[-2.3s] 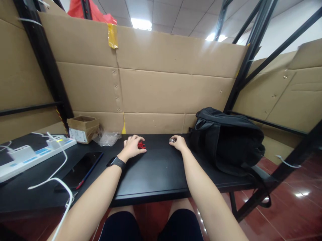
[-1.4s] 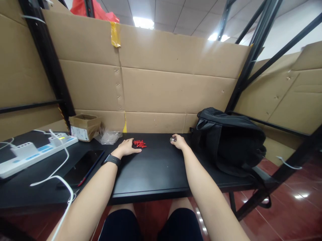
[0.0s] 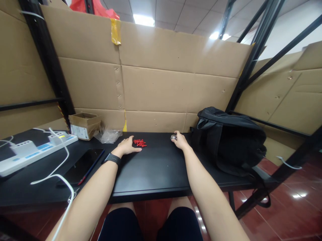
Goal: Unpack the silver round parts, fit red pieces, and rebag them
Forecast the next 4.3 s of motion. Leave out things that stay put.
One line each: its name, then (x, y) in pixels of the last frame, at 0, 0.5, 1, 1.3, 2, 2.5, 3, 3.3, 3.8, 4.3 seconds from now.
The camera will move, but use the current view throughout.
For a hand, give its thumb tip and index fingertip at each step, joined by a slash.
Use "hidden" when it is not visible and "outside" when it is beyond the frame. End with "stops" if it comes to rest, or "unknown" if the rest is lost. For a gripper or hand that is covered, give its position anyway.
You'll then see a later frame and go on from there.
right hand: (173, 140)/(174, 133) (172, 141)/(173, 134) (173, 141)/(173, 134) (173, 141)/(173, 134) (173, 144)/(169, 137) (174, 144)/(171, 140) (175, 142)/(171, 138) (175, 142)/(170, 138) (173, 135)/(173, 132) (174, 143)/(172, 138)

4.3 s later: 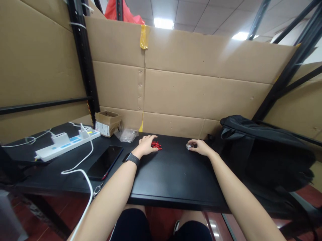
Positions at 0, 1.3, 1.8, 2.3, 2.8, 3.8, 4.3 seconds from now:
silver round part: (190, 145) (176, 144) (172, 145) stops
left hand: (158, 150)/(157, 138) (172, 146)/(170, 145) (172, 146)/(173, 147) (171, 147)/(172, 147) (174, 146)/(173, 146) (174, 147)/(170, 142) (174, 147)/(169, 142)
right hand: (190, 149)/(187, 144) (176, 150)/(177, 140) (173, 151)/(174, 143) (172, 151)/(173, 145) (174, 153)/(174, 145) (175, 154)/(174, 148) (175, 150)/(172, 147)

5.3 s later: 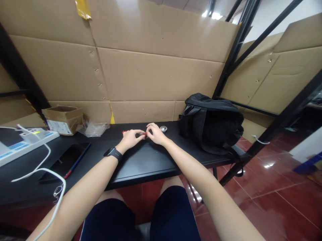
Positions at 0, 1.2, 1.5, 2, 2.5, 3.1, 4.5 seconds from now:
silver round part: hidden (163, 129) (164, 128) (164, 127) (148, 123) (145, 128) (144, 127)
left hand: (145, 136)/(146, 136) (135, 137)/(135, 137) (135, 135)/(134, 137) (139, 131)/(139, 131) (143, 129)/(144, 129) stops
right hand: (147, 133)/(147, 133) (161, 130)/(161, 128) (162, 130)/(161, 128) (163, 130)/(162, 124) (149, 128)/(149, 123) (144, 133)/(147, 126) (144, 134)/(147, 128)

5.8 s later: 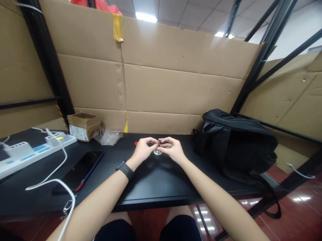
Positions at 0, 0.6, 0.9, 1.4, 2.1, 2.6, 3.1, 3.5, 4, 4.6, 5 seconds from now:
silver round part: (159, 143) (159, 143) (159, 143) (158, 142) (160, 150) (165, 150) (165, 152) stops
small red piece: (157, 143) (157, 143) (158, 143) hidden hidden (165, 147) (166, 149) stops
small clear plastic bag: hidden hidden hidden hidden hidden hidden hidden (108, 137) (111, 136) (140, 123) (168, 139)
left hand: (159, 144)/(159, 144) (159, 144)/(159, 144) (157, 144)/(158, 144) (157, 143)/(158, 143) (159, 149)/(159, 147) (145, 138)/(149, 136) (143, 145)/(145, 144) (123, 142)/(122, 141) (122, 144)/(120, 141) (141, 138)/(143, 128) (154, 148)/(160, 144)
right hand: (159, 150)/(162, 143) (159, 151)/(162, 144) (159, 150)/(162, 143) (159, 148)/(160, 144) (162, 150)/(161, 151) (167, 145)/(166, 145) (169, 148)/(168, 148) (170, 146)/(169, 145) (170, 147)/(169, 145) (170, 146)/(168, 145) (169, 155)/(165, 150)

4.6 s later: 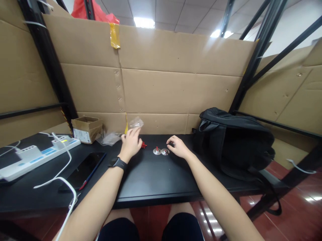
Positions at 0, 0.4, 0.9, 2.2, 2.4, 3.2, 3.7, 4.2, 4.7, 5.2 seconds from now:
silver round part: (156, 151) (156, 151) (155, 151) (157, 142) (158, 140) (170, 140) (171, 150) (166, 152) (164, 154) (163, 148)
silver round part: (165, 152) (165, 152) (164, 151) (159, 142) (158, 140) (171, 140) (171, 150) (167, 152) (165, 154) (164, 148)
small red piece: (166, 151) (166, 149) (165, 149) (160, 141) (161, 139) (172, 139) (169, 150) (164, 151) hidden hidden
small clear plastic bag: (136, 124) (162, 138) (161, 143) (161, 143) (161, 143) (164, 144) (161, 148) (159, 148) (160, 146) (158, 145)
left hand: (140, 139)/(142, 129) (153, 148)/(159, 144) (155, 149)/(155, 151) (157, 141)/(158, 142) (156, 139)/(157, 140) (165, 153)/(166, 148) (160, 160)/(166, 155) (162, 164)/(166, 158) (162, 159)/(165, 157) (162, 163)/(166, 156)
right hand: (169, 146)/(167, 145) (168, 154)/(164, 150) (166, 150)/(166, 152) (160, 142)/(160, 141) (159, 146)/(159, 141) (171, 143)/(171, 139) (171, 154)/(170, 150) (169, 154)/(167, 150) (166, 153)/(168, 149) (165, 153)/(166, 146)

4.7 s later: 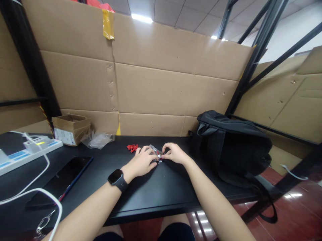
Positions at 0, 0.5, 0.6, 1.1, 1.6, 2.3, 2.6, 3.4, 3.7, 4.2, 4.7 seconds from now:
silver round part: (159, 158) (158, 152) (158, 152) (158, 155) (158, 154) (157, 154) (157, 154) (154, 154) (153, 152) (151, 146) (131, 136)
silver round part: (160, 158) (159, 152) (159, 152) (159, 155) (158, 154) (158, 154) (158, 154) (155, 154) (154, 152) (152, 146) (132, 136)
small clear plastic bag: (155, 153) (154, 151) (153, 151) (152, 149) (152, 149) (158, 153) (158, 154) (157, 155) (155, 155) (147, 148) (124, 134)
left hand: (157, 164)/(160, 161) (157, 168)/(161, 160) (157, 168)/(161, 160) (155, 169)/(159, 158) (153, 170)/(160, 157) (153, 154)/(153, 155) (152, 153)/(151, 156) (155, 156)/(154, 152) (153, 158)/(153, 153) (147, 147)/(149, 144) (126, 142)/(126, 139)
right hand: (161, 158)/(163, 154) (160, 157)/(162, 150) (159, 156)/(160, 150) (160, 156)/(158, 152) (160, 152)/(161, 147) (162, 154)/(161, 152) (162, 152)/(162, 153) (160, 158)/(155, 154) (157, 154)/(154, 151) (155, 151)/(154, 147) (132, 138)/(133, 134)

